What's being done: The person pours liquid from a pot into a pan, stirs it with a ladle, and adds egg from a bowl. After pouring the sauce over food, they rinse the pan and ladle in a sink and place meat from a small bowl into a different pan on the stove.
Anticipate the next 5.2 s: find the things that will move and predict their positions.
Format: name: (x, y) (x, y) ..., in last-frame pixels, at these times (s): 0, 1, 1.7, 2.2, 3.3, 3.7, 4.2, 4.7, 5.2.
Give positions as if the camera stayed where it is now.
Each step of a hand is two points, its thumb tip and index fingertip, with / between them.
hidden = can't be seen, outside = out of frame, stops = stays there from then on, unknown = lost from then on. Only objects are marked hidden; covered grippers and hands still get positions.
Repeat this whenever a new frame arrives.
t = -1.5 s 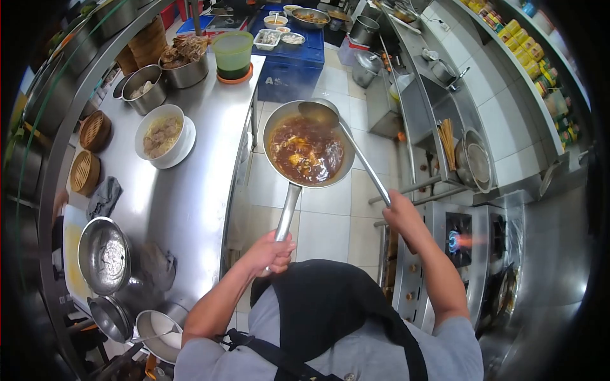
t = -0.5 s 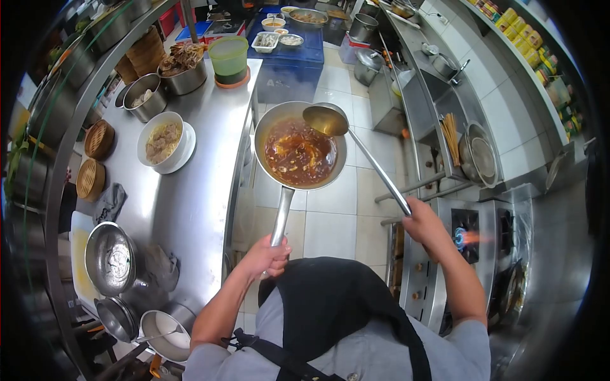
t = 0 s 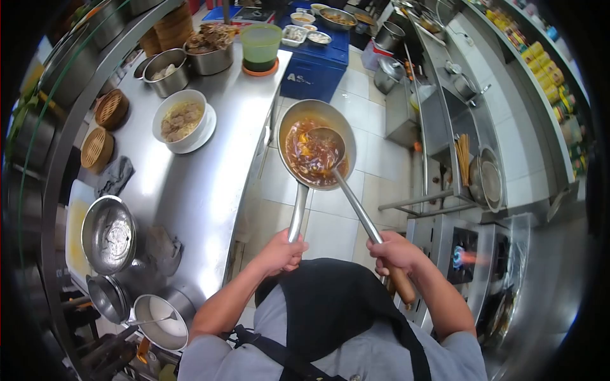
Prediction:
silver long-handled pan: (316, 146) (237, 133) (236, 135) hidden (278, 121) (282, 131) (241, 123) (235, 133) (237, 133)
metal ladle with wooden handle: (357, 210) (258, 155) (215, 125) (219, 128) (351, 179) (344, 210) (266, 158) (214, 134) (217, 137)
left hand: (308, 246)/(298, 242) (251, 241)/(246, 239) (254, 245)/(248, 245) unknown
right hand: (371, 252)/(372, 250) (299, 196)/(296, 190) (237, 164)/(240, 162) (256, 170)/(257, 164) (376, 229)/(377, 224) (369, 251)/(366, 244) (301, 205)/(298, 197) (236, 178)/(237, 175) (239, 177)/(237, 172)

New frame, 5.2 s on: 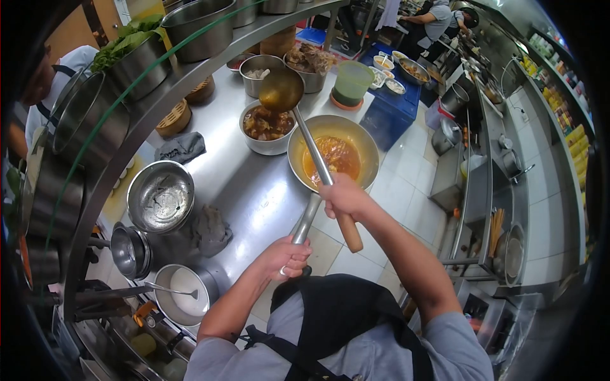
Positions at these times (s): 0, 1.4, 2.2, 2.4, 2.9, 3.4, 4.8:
silver long-handled pan: (333, 155) (399, 167) (400, 166) (401, 172) (387, 168) (357, 161) (354, 153)
metal ladle with wooden handle: (315, 152) (410, 223) (431, 222) (413, 246) (417, 233) (351, 163) (396, 166)
left hand: (310, 250)/(304, 246) (348, 258)/(341, 249) (359, 253)/(352, 246) (364, 253)/(357, 247) (346, 257)/(340, 251) (325, 253)/(320, 248) (339, 254)/(330, 250)
right hand: (324, 192)/(322, 188) (420, 276)/(426, 266) (434, 268)/(437, 265) (417, 286)/(419, 284) (428, 277)/(428, 271) (360, 198)/(361, 198) (420, 215)/(419, 211)

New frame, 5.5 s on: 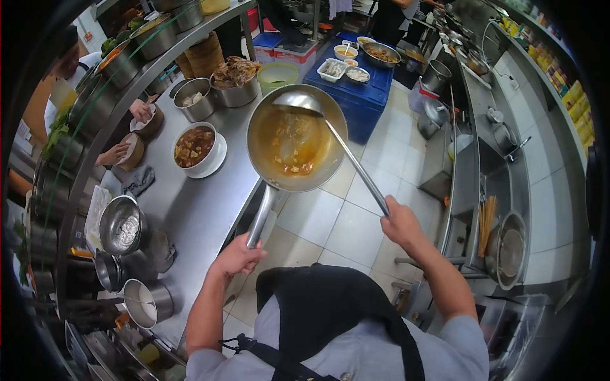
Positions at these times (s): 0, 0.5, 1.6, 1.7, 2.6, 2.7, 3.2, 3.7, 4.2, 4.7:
silver long-handled pan: (296, 139) (287, 135) (279, 154) (275, 153) (278, 143) (292, 140) (437, 127) (494, 168) (481, 181) (480, 184)
metal ladle with wooden handle: (355, 164) (373, 180) (293, 181) (274, 173) (288, 148) (322, 152) (446, 173) (488, 190) (484, 187) (474, 180)
left hand: (265, 256)/(256, 248) (249, 244)/(241, 238) (234, 251)/(228, 246) (228, 250)/(223, 246) (246, 223)/(239, 219) (264, 212)/(256, 207) (412, 144)/(407, 138) (487, 154)/(484, 148) (487, 172)/(483, 171) (515, 158)/(516, 158)
right hand: (387, 220)/(390, 208) (410, 231)/(412, 221) (307, 235)/(305, 227) (281, 221)/(281, 216) (319, 183)/(315, 176) (360, 183)/(355, 177) (456, 194)/(455, 190) (487, 179)/(487, 181) (491, 174)/(489, 177) (481, 171)/(478, 177)

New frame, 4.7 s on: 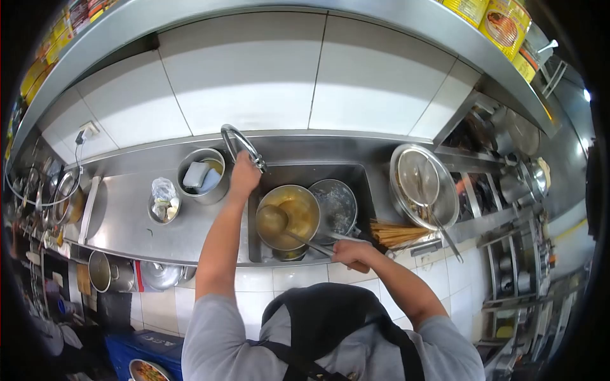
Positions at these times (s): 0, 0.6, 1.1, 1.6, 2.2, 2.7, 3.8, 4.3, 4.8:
metal ladle with wooden handle: (312, 245) (322, 233) stops
dark frying pan with black handle: (335, 207) (335, 207) (335, 207) (335, 207) (333, 199) (357, 188) (343, 209) (335, 210) (335, 210)
left hand: (257, 163)/(254, 159) (264, 200)/(265, 195) (247, 161)/(253, 165) (285, 231)/(281, 229) (363, 236)/(370, 229) (392, 169)/(389, 168) (346, 227)/(358, 227) (297, 244)/(295, 245) (246, 171)/(247, 175)
right hand: (334, 260)/(341, 261) (321, 265)/(324, 266) (358, 351)/(358, 351) (358, 366)/(360, 365) (363, 346)/(361, 347) (376, 350)/(376, 352) (367, 339)/(369, 337) (360, 354)/(360, 353) (387, 322)/(386, 324)

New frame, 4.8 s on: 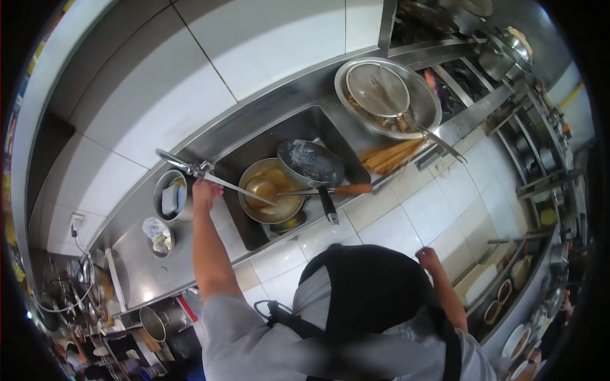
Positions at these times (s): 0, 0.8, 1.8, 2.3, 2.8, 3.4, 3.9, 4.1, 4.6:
small steel bowl of raw meat: hidden hidden (540, 316) (540, 316) (538, 312) (550, 268) (542, 170) (536, 151) (507, 122)
chrome faucet handle: (205, 170) (206, 168) hidden hidden hidden (284, 162) (284, 162) (284, 162) hidden
right hand: (417, 253)/(417, 255) (414, 277)/(415, 279) unknown

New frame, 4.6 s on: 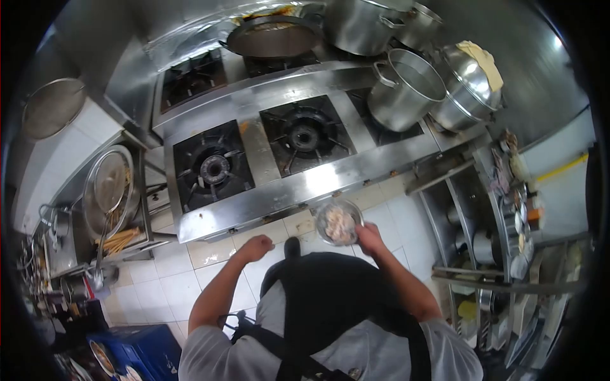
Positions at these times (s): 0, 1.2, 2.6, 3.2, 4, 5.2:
small steel bowl of raw meat: (338, 222) (313, 172) (315, 162) stops
piece of raw meat: hidden hidden (316, 153) (321, 146) (322, 155) (293, 36)
left hand: (275, 246)/(271, 245) (322, 166)/(322, 157) (318, 155)/(317, 150) (317, 168)/(315, 159) (322, 149)/(327, 148) (293, 38)/(294, 36)
right hand: (355, 227)/(350, 226) (329, 171)/(324, 175) (325, 154)/(327, 152) (326, 143)/(330, 145) (322, 157)/(325, 152) (357, 173)/(358, 171)

